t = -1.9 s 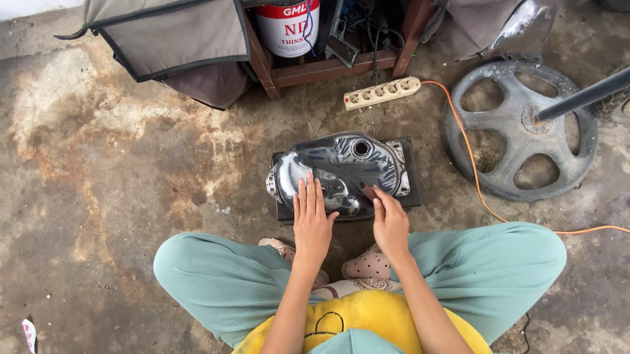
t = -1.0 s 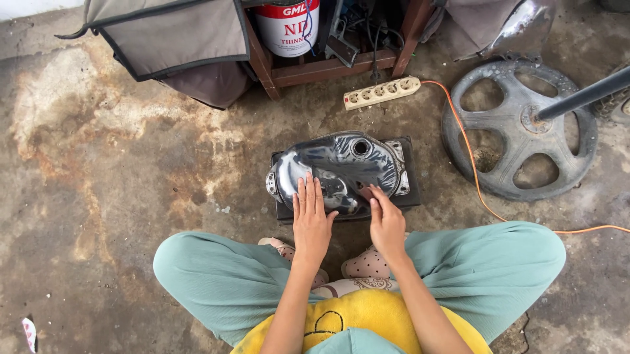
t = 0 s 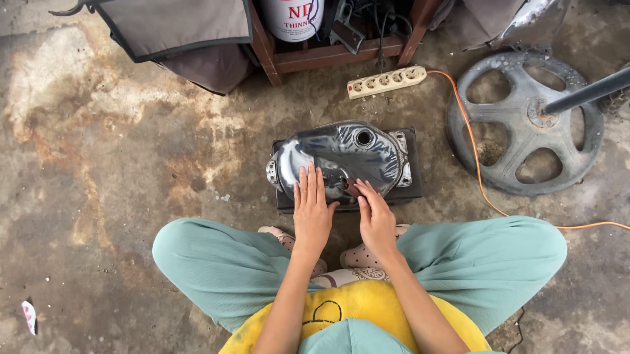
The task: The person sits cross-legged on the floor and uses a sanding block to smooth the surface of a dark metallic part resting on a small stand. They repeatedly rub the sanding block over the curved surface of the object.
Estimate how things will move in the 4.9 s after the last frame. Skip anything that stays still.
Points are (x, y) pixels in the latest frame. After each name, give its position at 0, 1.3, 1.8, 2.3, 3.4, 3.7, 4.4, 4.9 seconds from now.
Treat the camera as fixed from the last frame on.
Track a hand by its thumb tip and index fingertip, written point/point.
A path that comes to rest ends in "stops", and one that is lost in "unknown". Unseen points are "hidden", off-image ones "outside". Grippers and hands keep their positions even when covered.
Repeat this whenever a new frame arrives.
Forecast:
folded brown sandpaper: (353, 189) (363, 184) (364, 185) (363, 184) (354, 184) (380, 174) (279, 211) (286, 219)
left hand: (337, 201)/(319, 168) (337, 206)/(318, 172) (336, 205)/(318, 173) (337, 205)/(318, 172) (337, 203)/(319, 169) (339, 199)/(321, 167) (268, 227)/(261, 209) (278, 232)/(275, 223)
right hand: (362, 194)/(357, 183) (372, 192)/(368, 180) (373, 193)/(368, 181) (372, 192)/(367, 180) (361, 191)/(355, 180) (386, 183)/(386, 172) (295, 209)/(291, 194) (298, 207)/(292, 193)

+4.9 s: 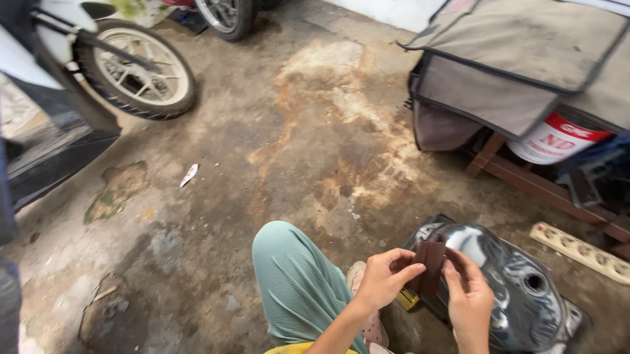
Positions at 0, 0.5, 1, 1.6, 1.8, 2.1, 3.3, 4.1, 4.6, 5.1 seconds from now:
folded brown sandpaper: (430, 265) (494, 291) (535, 316) (504, 294) (505, 294) (534, 316) (518, 313) (502, 301) (504, 307) (500, 301)
left hand: (419, 269)/(420, 260) (484, 297)/(484, 286) (506, 302)/(503, 272) (482, 300)/(485, 262) (477, 294)/(482, 257) (476, 293)/(479, 254) (477, 304)/(483, 262) (495, 311)/(495, 288) (502, 317)/(498, 301) (493, 306)/(495, 300)
right hand: (447, 267)/(449, 251) (491, 289)/(505, 285) (534, 317)/(544, 306) (494, 301)/(508, 280) (496, 301)/(510, 283) (529, 319)/(535, 309) (516, 311)/(533, 311) (511, 314)/(514, 307) (506, 314)/(520, 312) (494, 310)/(508, 305)

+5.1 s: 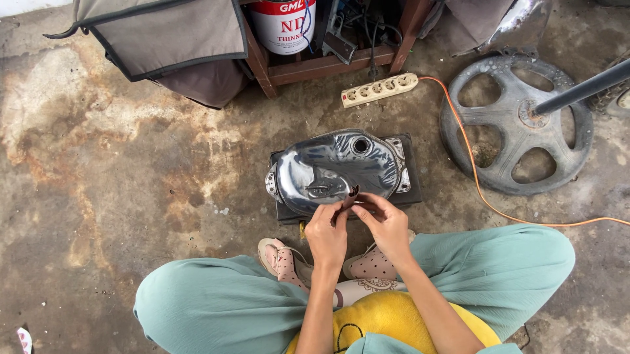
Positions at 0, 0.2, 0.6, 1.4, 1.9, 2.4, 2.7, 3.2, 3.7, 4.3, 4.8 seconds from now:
folded brown sandpaper: (350, 200) (355, 197) (365, 192) (360, 199) (374, 199) (378, 199) (361, 199) (370, 195) (374, 191) (368, 198) (354, 200)
left hand: (349, 209)/(346, 204) (348, 205)/(347, 201) (364, 211)/(362, 196) (325, 205)/(323, 181) (334, 205)/(323, 182) (338, 205)/(323, 181) (339, 205)/(322, 182) (341, 205)/(324, 182) (342, 206)/(325, 182) (335, 206)/(328, 181) (336, 206)/(327, 180)
right hand: (352, 210)/(358, 196) (348, 212)/(355, 196) (362, 201)/(365, 190) (358, 208)/(360, 192) (364, 209)/(366, 192) (374, 202)/(376, 187) (361, 206)/(358, 190) (372, 200)/(368, 185) (372, 200)/(371, 183) (368, 205)/(367, 190) (358, 207)/(354, 191)

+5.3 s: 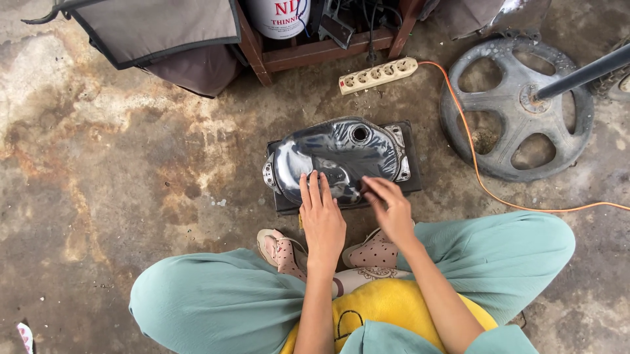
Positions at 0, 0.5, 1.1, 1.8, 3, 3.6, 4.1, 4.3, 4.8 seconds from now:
folded brown sandpaper: (365, 189) (378, 187) (360, 194) (368, 188) (363, 187) (374, 181) (366, 187) (365, 186) (374, 183)

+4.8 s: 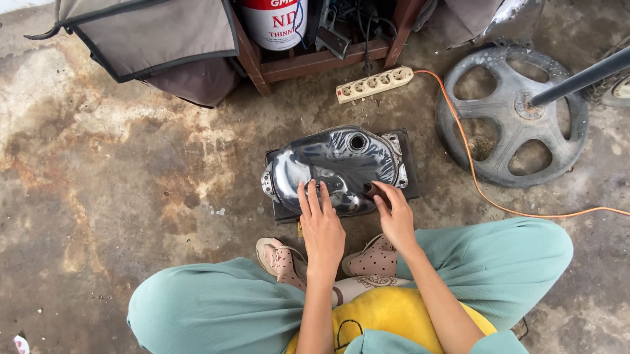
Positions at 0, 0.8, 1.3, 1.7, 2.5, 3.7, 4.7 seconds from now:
folded brown sandpaper: (373, 192) (371, 192) (365, 194) (383, 183) (365, 190) (366, 193) (379, 189)
right hand: (374, 197)/(370, 181) (373, 196)/(370, 181) (366, 200)/(363, 185) (384, 191)/(384, 177) (369, 196)/(363, 182) (375, 198)/(368, 184) (382, 196)/(379, 183)

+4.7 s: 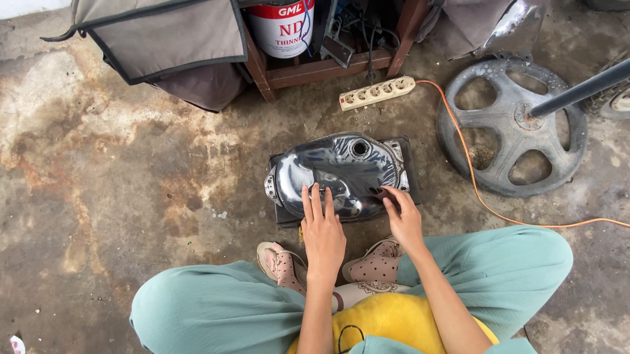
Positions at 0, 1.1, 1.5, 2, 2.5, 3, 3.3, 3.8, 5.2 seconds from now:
folded brown sandpaper: (380, 194) (365, 201) (378, 198) (375, 197) (381, 196) (381, 193) (361, 198) (368, 195) (366, 196)
right hand: (382, 200)/(380, 187) (370, 208)/(365, 195) (381, 203)/(377, 191) (380, 203)/(374, 191) (385, 201)/(379, 189) (384, 200)/(379, 188) (368, 205)/(360, 191) (376, 201)/(369, 189) (372, 202)/(367, 189)

